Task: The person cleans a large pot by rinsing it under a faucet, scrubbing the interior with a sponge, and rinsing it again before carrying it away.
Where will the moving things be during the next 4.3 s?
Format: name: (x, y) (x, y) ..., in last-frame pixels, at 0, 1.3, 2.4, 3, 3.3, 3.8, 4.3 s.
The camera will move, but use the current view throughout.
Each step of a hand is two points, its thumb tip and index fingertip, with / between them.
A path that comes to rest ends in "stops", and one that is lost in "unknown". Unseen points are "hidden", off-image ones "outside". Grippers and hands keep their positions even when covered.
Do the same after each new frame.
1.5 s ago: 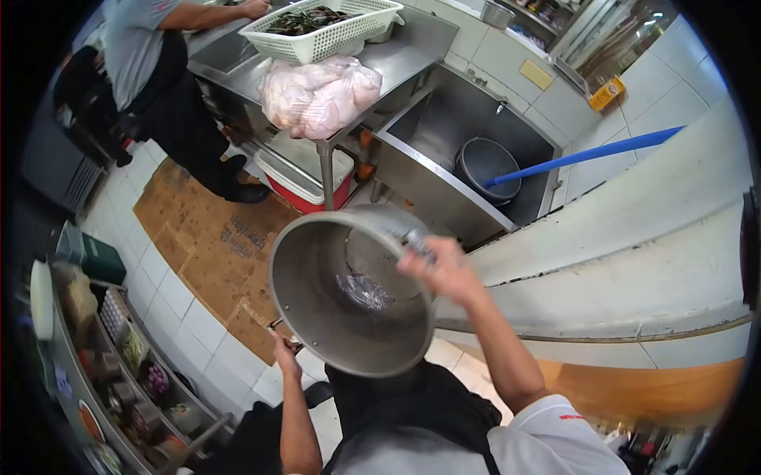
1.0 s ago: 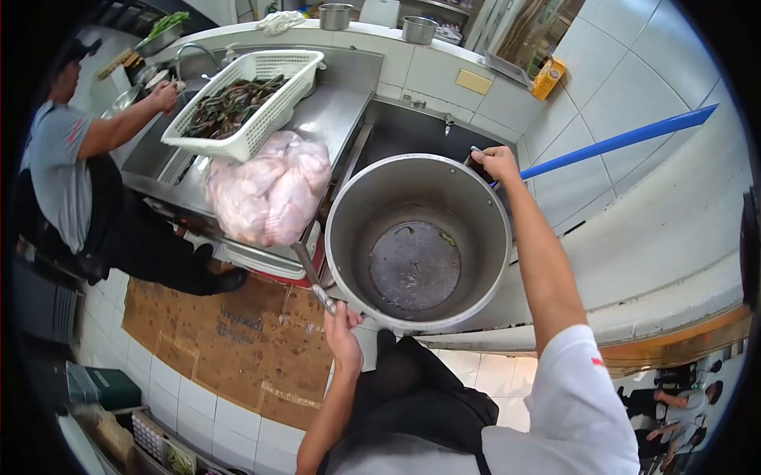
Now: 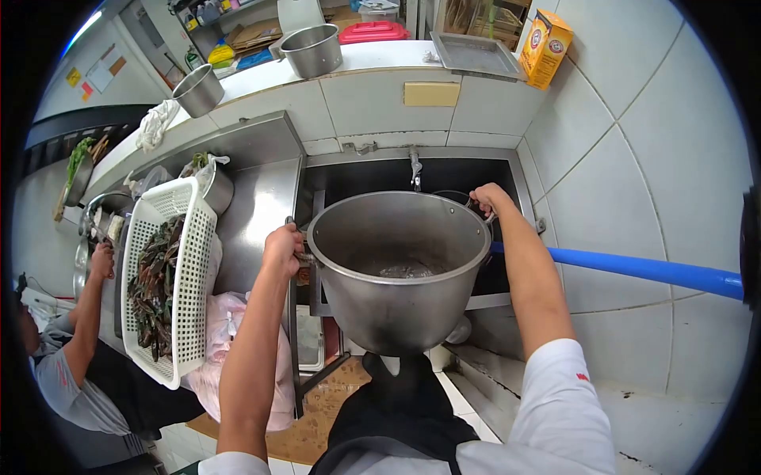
large metal stockpot: (398, 264) (381, 220) (379, 212) (380, 201) (364, 201) (337, 236) (371, 243)
chrome faucet lever: (416, 170) (419, 172) (431, 179) stops
left hand: (296, 222)/(299, 223) (325, 190)/(325, 184) (326, 191)/(325, 184) (327, 194)/(323, 187) (325, 198)/(319, 192) (318, 198)/(314, 194) (289, 245)/(273, 229)
right hand: (472, 192)/(479, 202) (410, 175)/(420, 179) (420, 198)/(411, 198) (320, 241)/(319, 225) (349, 254)/(347, 235) (375, 255)/(373, 247) (423, 205)/(420, 209)

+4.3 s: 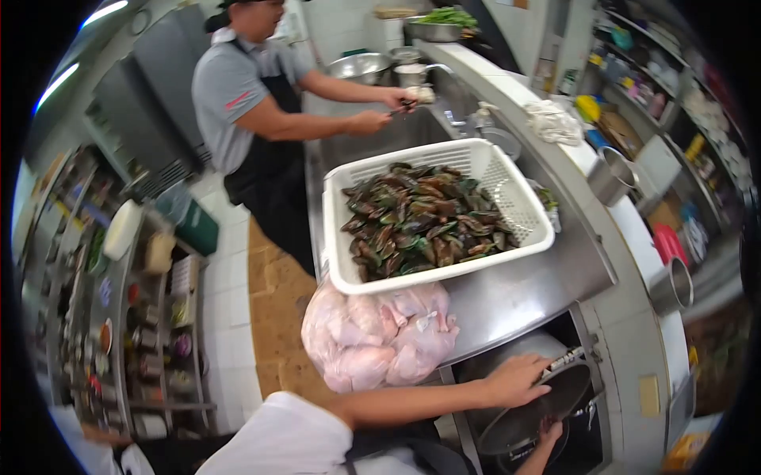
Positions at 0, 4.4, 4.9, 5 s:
large metal stockpot: (533, 401) (521, 388) stops
green scouring sponge: hidden (529, 114) (590, 432) (563, 459)
left hand: (546, 385)/(551, 357) (235, 396)/(233, 393) (338, 356)/(354, 352) (444, 403)/(456, 396)
right hand: (562, 411)/(556, 409) (541, 100)/(536, 101) (616, 434)/(604, 418) (584, 463)/(576, 448)

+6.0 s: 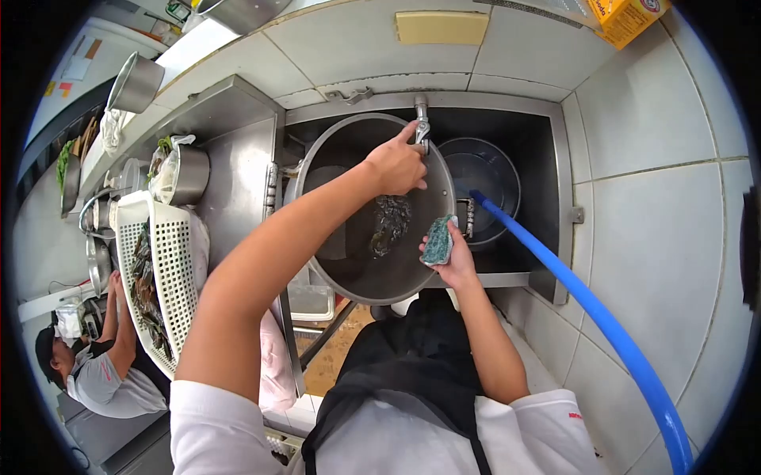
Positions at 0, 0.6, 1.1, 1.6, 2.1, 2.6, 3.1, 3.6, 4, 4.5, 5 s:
large metal stockpot: (373, 214) (371, 208) (383, 211) (357, 209) (357, 204) (361, 201) (378, 206) (371, 210) stops
green scouring sponge: (438, 241) (430, 236) (452, 252) (427, 255) (424, 258) (429, 253) (449, 249) (416, 229) (322, 257) (333, 169) (334, 164)
left hand: (423, 184)/(411, 171) (281, 165)/(288, 194) (322, 176)/(329, 201) (389, 162)/(395, 186) (418, 161)/(417, 173) (447, 127)/(445, 134) (395, 155)/(399, 173) (287, 203)/(280, 228) (290, 204)/(286, 226) stops
right hand: (454, 219)/(437, 225) (437, 218)/(433, 216) (451, 243)/(467, 232) (425, 247)/(431, 237) (424, 251)/(428, 238) (429, 244)/(428, 232) (445, 242)/(453, 228) (423, 238)/(428, 205) (315, 262)/(320, 244) (321, 178)/(330, 162) (320, 177)/(329, 161)

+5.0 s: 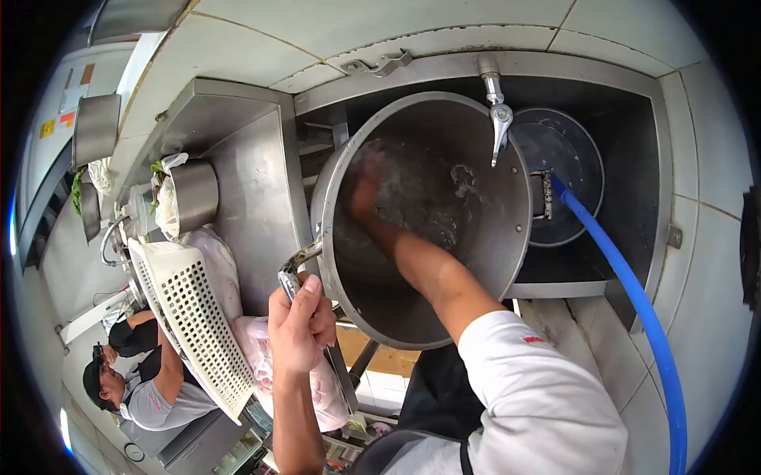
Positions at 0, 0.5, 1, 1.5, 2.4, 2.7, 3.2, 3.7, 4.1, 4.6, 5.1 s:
large metal stockpot: (421, 218) (422, 220) (417, 230) (405, 264) (363, 297) (371, 285) (358, 276) (354, 278) (349, 273) (361, 263) (382, 256)
green scouring sponge: (371, 154) (422, 208) (407, 251) (388, 303) (415, 314) (433, 256) (460, 153) (450, 103) (430, 112) (420, 132) hidden
right hand: (354, 173)/(363, 151) (429, 213)/(415, 190) (321, 183)/(315, 183) (387, 306)/(381, 297) (415, 312)/(409, 308) (342, 195)/(321, 216) (480, 175)/(457, 153) (443, 103)/(421, 100) (408, 106)/(384, 104) (447, 158)/(423, 146) (324, 251)/(318, 245)

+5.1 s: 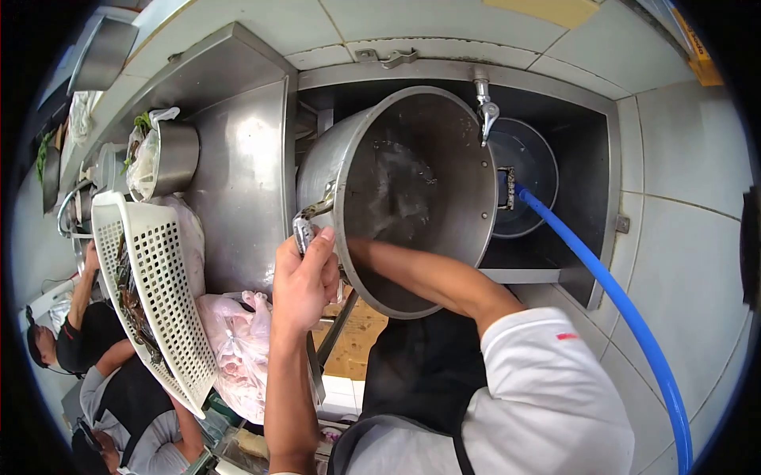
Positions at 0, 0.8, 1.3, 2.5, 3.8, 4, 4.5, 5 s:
large metal stockpot: (404, 199) (413, 191) (403, 202) (405, 234) (415, 202) (417, 198) (412, 194) (427, 183)
left hand: (330, 224)/(329, 248) (330, 228)/(325, 256) (330, 228)/(326, 255) (311, 220)/(330, 257) unknown
right hand: (309, 221)/(300, 218) (388, 186)/(384, 171) (318, 233)/(316, 229) (399, 99)/(363, 107) (348, 256)/(348, 255) (308, 178)/(291, 177) (325, 241)/(316, 228) (332, 180)/(330, 158)

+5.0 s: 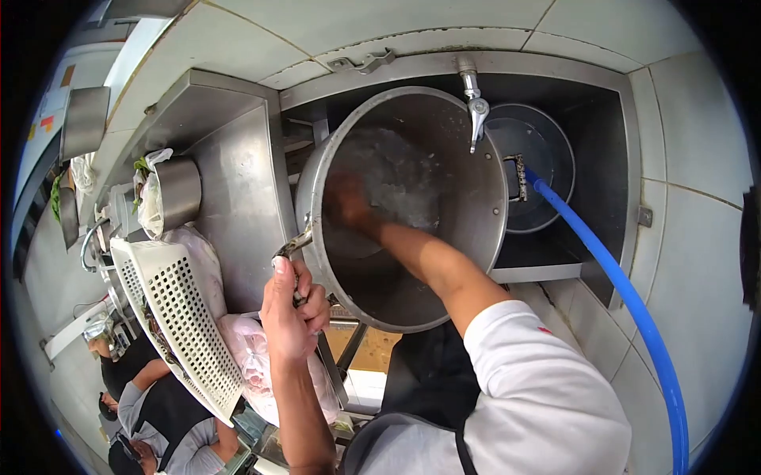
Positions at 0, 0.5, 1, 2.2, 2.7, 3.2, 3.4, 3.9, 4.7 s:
large metal stockpot: (405, 208) (409, 207) (419, 205) (397, 223) (410, 229) (417, 203) (419, 199) (420, 200) (382, 227)
green scouring sponge: hidden hidden hidden (470, 191) (356, 131) (326, 246) (364, 139) (372, 121) hidden
left hand: (273, 255)/(303, 287) (278, 256)/(308, 290) (275, 252)/(304, 283) (268, 236)/(296, 270) (277, 239)/(301, 274) (278, 239)/(305, 274) (273, 243)/(300, 276) (273, 243)/(299, 279) (282, 240)/(303, 276)
right hand: (333, 195)/(325, 174) (323, 188)/(321, 164) (410, 222)/(409, 218) (477, 194)/(468, 179) (346, 145)/(328, 145) (332, 247)/(325, 230) (340, 140)/(362, 133) (343, 147)/(322, 146) (325, 213)/(307, 233)

